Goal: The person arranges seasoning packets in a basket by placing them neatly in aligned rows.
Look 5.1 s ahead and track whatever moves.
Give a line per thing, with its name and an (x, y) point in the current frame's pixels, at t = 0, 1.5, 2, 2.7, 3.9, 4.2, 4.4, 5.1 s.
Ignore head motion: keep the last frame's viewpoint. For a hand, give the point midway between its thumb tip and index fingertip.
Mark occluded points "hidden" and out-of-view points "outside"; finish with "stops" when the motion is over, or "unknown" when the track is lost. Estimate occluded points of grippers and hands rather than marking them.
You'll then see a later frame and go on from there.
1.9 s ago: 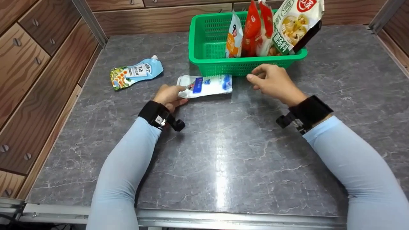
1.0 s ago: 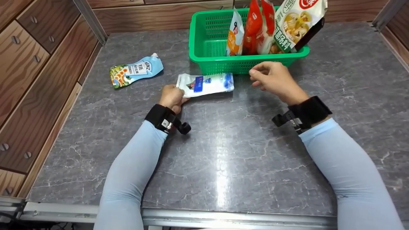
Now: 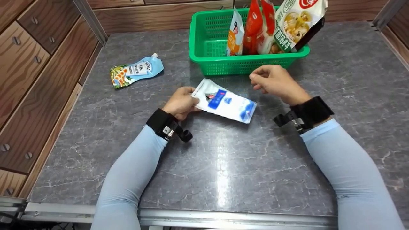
white and blue salt pouch: (225, 102) (232, 99) (231, 94) (230, 80) (228, 88) stops
left hand: (207, 101) (218, 91) (219, 86) (219, 87) (218, 89) (219, 89) (219, 89) (224, 94)
right hand: (254, 81) (240, 94) (241, 88) (246, 76) (240, 81) (246, 75) (249, 72) (250, 72)

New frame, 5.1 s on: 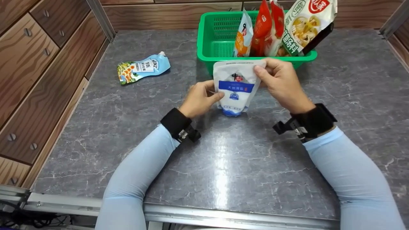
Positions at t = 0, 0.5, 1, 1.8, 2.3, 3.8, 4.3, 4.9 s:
white and blue salt pouch: (236, 89) (238, 90) (239, 91) (240, 90) (240, 90) (242, 71) (240, 43) hidden
left hand: (230, 95) (232, 95) (232, 96) (207, 65) (208, 59) stops
right hand: (257, 73) (253, 78) (252, 77) (253, 77) (253, 77) (257, 58) (255, 26) unknown

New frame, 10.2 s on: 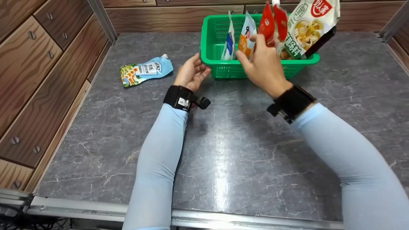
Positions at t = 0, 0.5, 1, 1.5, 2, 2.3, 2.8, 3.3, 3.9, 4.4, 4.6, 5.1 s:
light blue Heinz salad dressing pouch: (146, 70) (146, 70) (146, 70) (146, 69) (147, 69) (148, 70) (154, 75) (169, 82) (182, 91) (180, 91) (180, 91) (185, 95)
left hand: (207, 62) (199, 63) (160, 64) (157, 73) (158, 77) (157, 79) (161, 83) (175, 92) (186, 100) (186, 97) (185, 98) (190, 102)
right hand: (248, 51) (262, 87) (262, 102) (263, 107) (262, 110) (262, 110) (261, 111) (250, 109) (218, 95) (212, 96) (213, 98) (218, 99)

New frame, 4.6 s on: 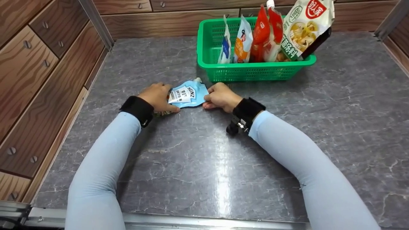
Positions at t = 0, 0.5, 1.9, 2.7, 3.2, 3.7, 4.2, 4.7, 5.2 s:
light blue Heinz salad dressing pouch: (178, 96) (183, 100) (249, 90) (255, 94) (252, 85) (252, 87) (249, 97) (247, 96) (255, 82)
left hand: (183, 102) (188, 106) (248, 99) (256, 94) (253, 85) (253, 87) (250, 87) (247, 84) (253, 97)
right hand: (211, 102) (216, 103) (278, 72) (285, 65) (263, 85) (261, 88) (256, 97) (255, 97) (262, 84)

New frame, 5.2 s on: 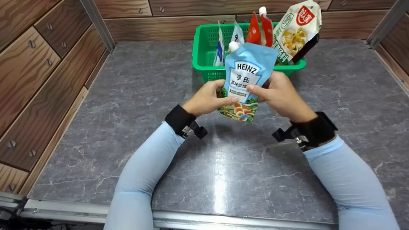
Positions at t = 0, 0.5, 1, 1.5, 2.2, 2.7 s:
light blue Heinz salad dressing pouch: (243, 83) (243, 95) (247, 95) (248, 92) (245, 91) hidden
left hand: (242, 98) (248, 109) (246, 107) (205, 72) (204, 69) unknown
right hand: (250, 85) (259, 82) (268, 76) (269, 76) (264, 75) unknown

